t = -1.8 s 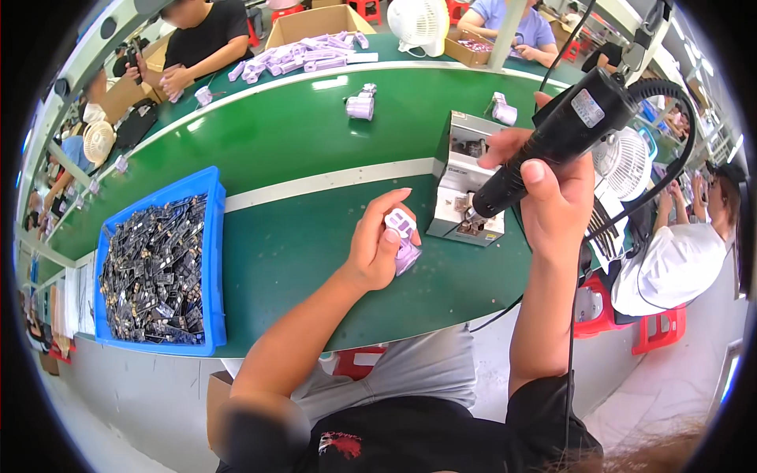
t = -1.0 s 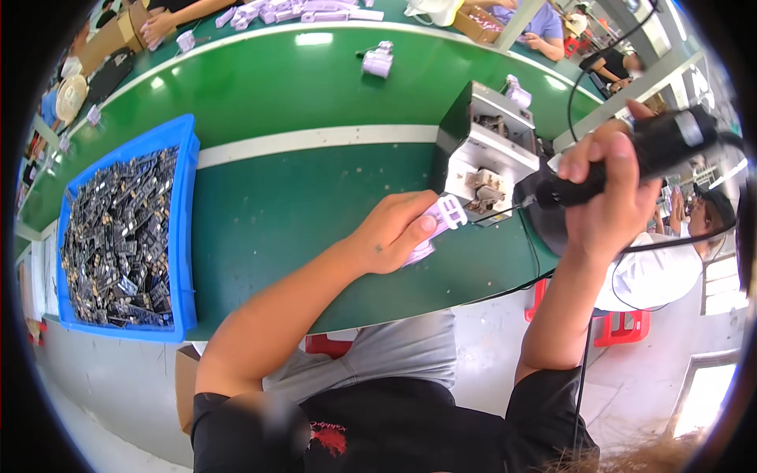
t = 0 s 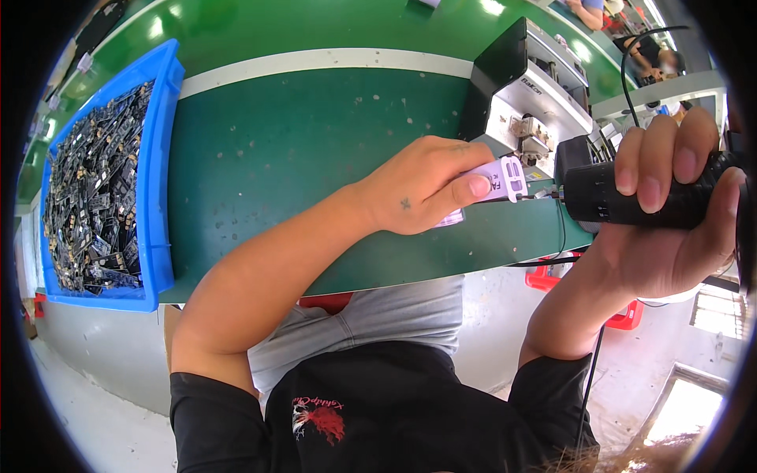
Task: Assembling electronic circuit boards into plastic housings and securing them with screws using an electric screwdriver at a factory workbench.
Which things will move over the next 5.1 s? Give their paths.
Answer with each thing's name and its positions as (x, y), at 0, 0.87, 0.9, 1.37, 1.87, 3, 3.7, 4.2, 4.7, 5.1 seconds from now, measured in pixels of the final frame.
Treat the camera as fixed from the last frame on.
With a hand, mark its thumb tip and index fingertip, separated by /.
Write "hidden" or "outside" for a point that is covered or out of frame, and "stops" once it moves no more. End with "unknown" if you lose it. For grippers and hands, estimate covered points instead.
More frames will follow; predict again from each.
black electric screwdriver: (656, 192) (660, 184) (663, 185) (671, 152) stops
lilac plastic fan housing: (483, 189) (477, 188) (478, 187) (439, 177) (303, 207) (272, 198) (281, 195) stops
narrow black circuit board: hidden hidden hidden hidden hidden (192, 171) (268, 180) stops
left hand: (493, 186)/(479, 186) (486, 186)/(470, 185) (485, 186)/(468, 184) (405, 92)/(461, 154) (290, 168)/(307, 172) (176, 188)/(191, 153) (251, 207)/(270, 160) (253, 206)/(278, 163) (247, 204)/(276, 164) (251, 208)/(272, 162)

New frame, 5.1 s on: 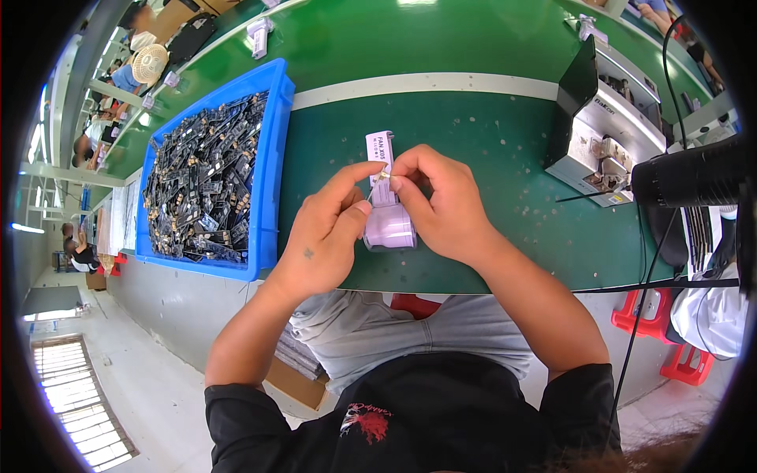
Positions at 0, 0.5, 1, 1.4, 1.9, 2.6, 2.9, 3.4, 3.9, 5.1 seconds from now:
black electric screwdriver: (698, 175) (698, 175) (698, 175) (698, 175) (698, 175) (698, 175) (698, 175) (698, 175) (709, 125) (721, 220)
lilac plastic fan housing: (386, 199) (388, 200) (392, 197) (394, 181) (397, 42) (466, 12) stops
lilac plastic fan housing: (259, 35) (259, 35) (259, 35) (259, 35) (259, 35) (259, 35) outside hidden (547, 159) (540, 212)
narrow black circuit board: (374, 189) (376, 186) (381, 181) (389, 97) (396, 25) (451, 2) stops
left hand: (357, 208)/(379, 171) (361, 208)/(381, 170) (368, 206)/(384, 166) (407, 206)/(396, 150) (402, 56)/(399, 13) (334, 29)/(310, 33) (321, 26)/(302, 31) outside (517, 137)/(494, 74) (546, 210)/(560, 194)
right hand: (396, 181)/(399, 178) (395, 180)/(401, 177) (398, 176)/(404, 173) (427, 156)/(435, 142) (396, 188)/(402, 181) (383, 204)/(392, 202) (383, 204)/(393, 202) (391, 200)/(400, 193) (698, 147)/(693, 74) unknown

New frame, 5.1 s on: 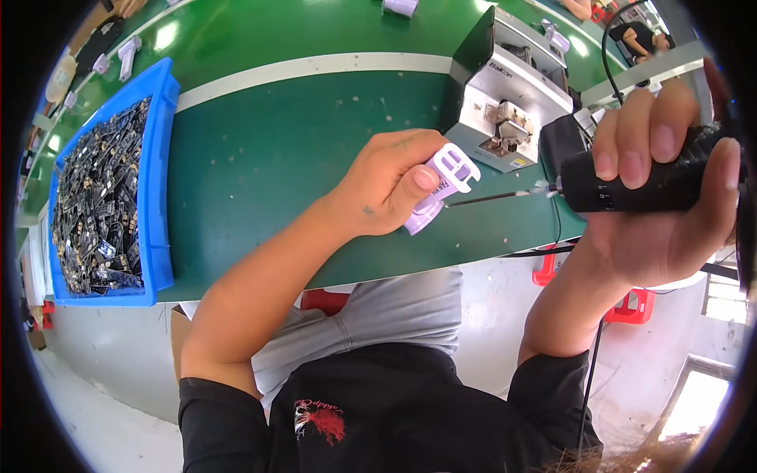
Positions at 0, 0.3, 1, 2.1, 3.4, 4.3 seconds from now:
black electric screwdriver: (651, 171) (616, 161) (600, 148) (674, 49) stops
lilac plastic fan housing: (438, 187) (440, 188) (443, 185) (383, 193) (233, 200) (269, 164)
narrow black circuit board: hidden hidden hidden hidden (117, 202) (243, 140)
left hand: (437, 181)/(455, 165) (434, 181)/(451, 168) (437, 181)/(457, 169) (313, 96)/(396, 145) (128, 206)/(122, 192) (244, 155)/(246, 132)
right hand: (714, 160)/(672, 56) (693, 149)/(640, 41) (691, 162)/(629, 37) (688, 203)/(701, 146) (263, 171)/(261, 176) (286, 147)/(285, 147)

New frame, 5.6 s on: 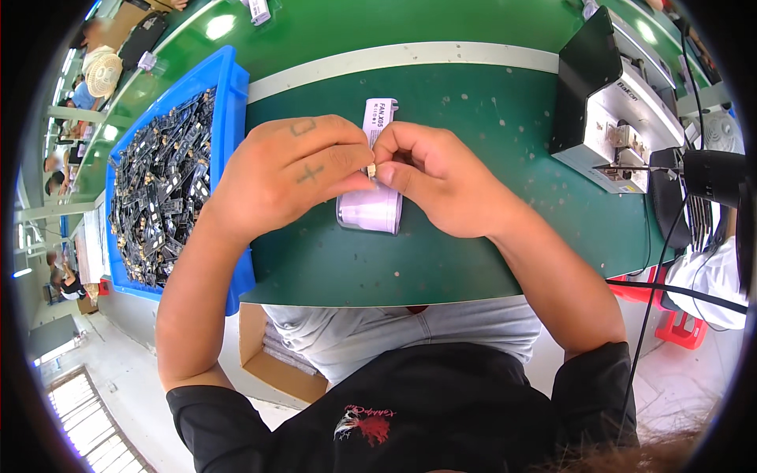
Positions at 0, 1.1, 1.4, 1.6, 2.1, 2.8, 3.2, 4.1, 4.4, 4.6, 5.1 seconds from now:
lilac plastic fan housing: (374, 171) outside stops
lilac plastic fan housing: (258, 9) (258, 9) (258, 9) outside (288, 14) (472, 116) (256, 102) (278, 59) (555, 175) (544, 190) (566, 225)
narrow black circuit board: (368, 171) outside outside stops
left hand: (358, 184)/(363, 156) (356, 147)/(350, 107) (358, 148)/(348, 115) (366, 144)/(359, 111) (289, 48)/(256, 11) (457, 176)/(470, 110) (304, 164)/(294, 101) (333, 120)/(306, 79) (518, 216)/(509, 155) (505, 221)/(511, 159) (518, 241)/(534, 186)
right hand: (380, 173)/(379, 176) outside (306, 34)/(297, 7) (308, 27)/(301, 1) (318, 3)/outside unknown

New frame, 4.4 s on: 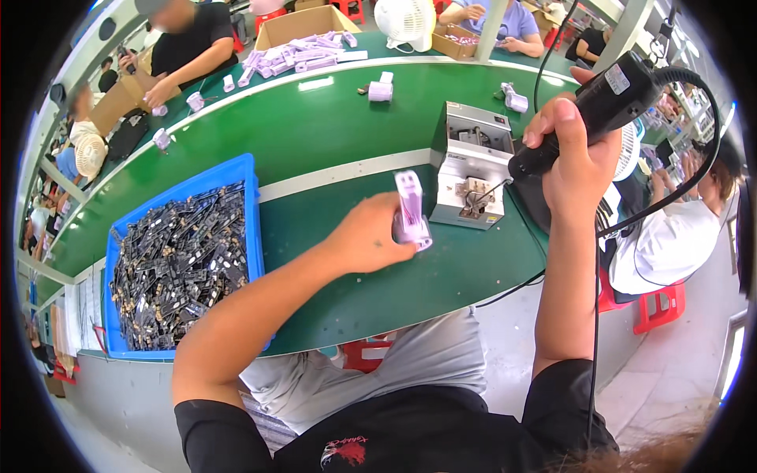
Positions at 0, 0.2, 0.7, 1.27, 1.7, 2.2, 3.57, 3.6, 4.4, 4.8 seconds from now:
black electric screwdriver: (585, 115) (571, 107) (563, 175) (530, 172) (525, 171) (521, 162) (550, 145) stops
lilac plastic fan housing: (412, 213) (412, 224) (428, 232) (429, 236) (431, 237) (427, 238) (357, 234) stops
narrow black circuit board: hidden hidden hidden hidden hidden hidden hidden hidden (227, 205) (311, 241)
left hand: (414, 248)/(403, 218) (410, 256)/(406, 220) (421, 265)/(421, 231) (421, 269)/(427, 234) (422, 269)/(428, 233) (420, 269)/(423, 235) (308, 222)/(301, 209) (285, 220)/(281, 208) (230, 206)/(230, 196) (315, 198)/(324, 198)
right hand: (558, 96)/(564, 70) (537, 90)/(545, 70) (611, 126)/(558, 82) (561, 121)/(507, 79) (549, 124)/(501, 85) (525, 143)/(478, 94) (379, 225)/(383, 223) (377, 226)/(381, 223) (366, 223)/(367, 222) (358, 237)/(361, 234)

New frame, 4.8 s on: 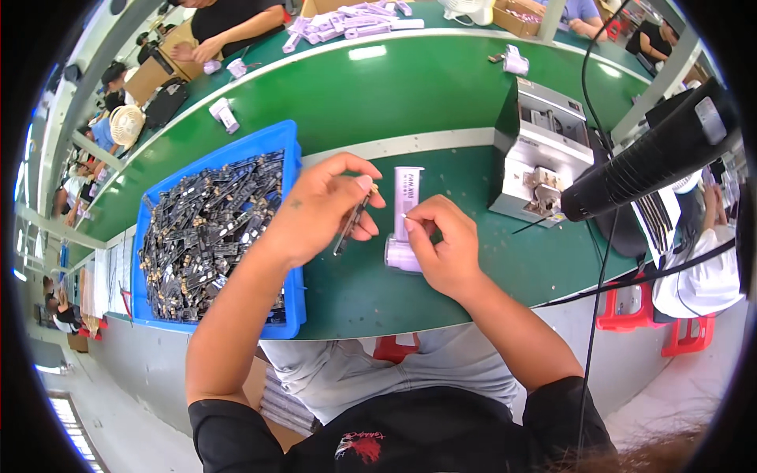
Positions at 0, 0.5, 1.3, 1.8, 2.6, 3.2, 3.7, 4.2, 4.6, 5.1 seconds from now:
black electric screwdriver: (651, 156) (651, 156) (651, 156) (651, 156) (651, 156) (651, 156) (651, 156) (651, 156) (634, 123) (659, 119)
lilac plastic fan housing: (406, 222) (412, 213) (405, 210) (426, 198) (353, 78) stops
lilac plastic fan housing: (224, 114) (224, 114) (224, 114) (224, 114) (224, 114) (224, 114) (287, 78) (361, 101) (452, 210) (448, 225)
narrow black circuit board: (355, 220) (373, 245) (383, 229) (359, 158) (335, 90) stops
left hand: (362, 175)/(373, 176) (397, 208)/(396, 216) (400, 212)/(395, 224) (428, 260)/(440, 218) (331, 154)/(326, 139) (306, 109)/(292, 106) (290, 83)/(276, 92) (333, 98)/(334, 83) (443, 206)/(456, 169) (442, 238)/(451, 218)
right hand: (409, 223)/(413, 221) (408, 226)/(411, 225) (407, 225)/(410, 223) (440, 213)/(449, 201) (429, 216)/(435, 213) (398, 239)/(402, 236) (398, 237)/(400, 233) (511, 255)/(548, 243) (613, 148)/(620, 100) (616, 106)/(644, 81)

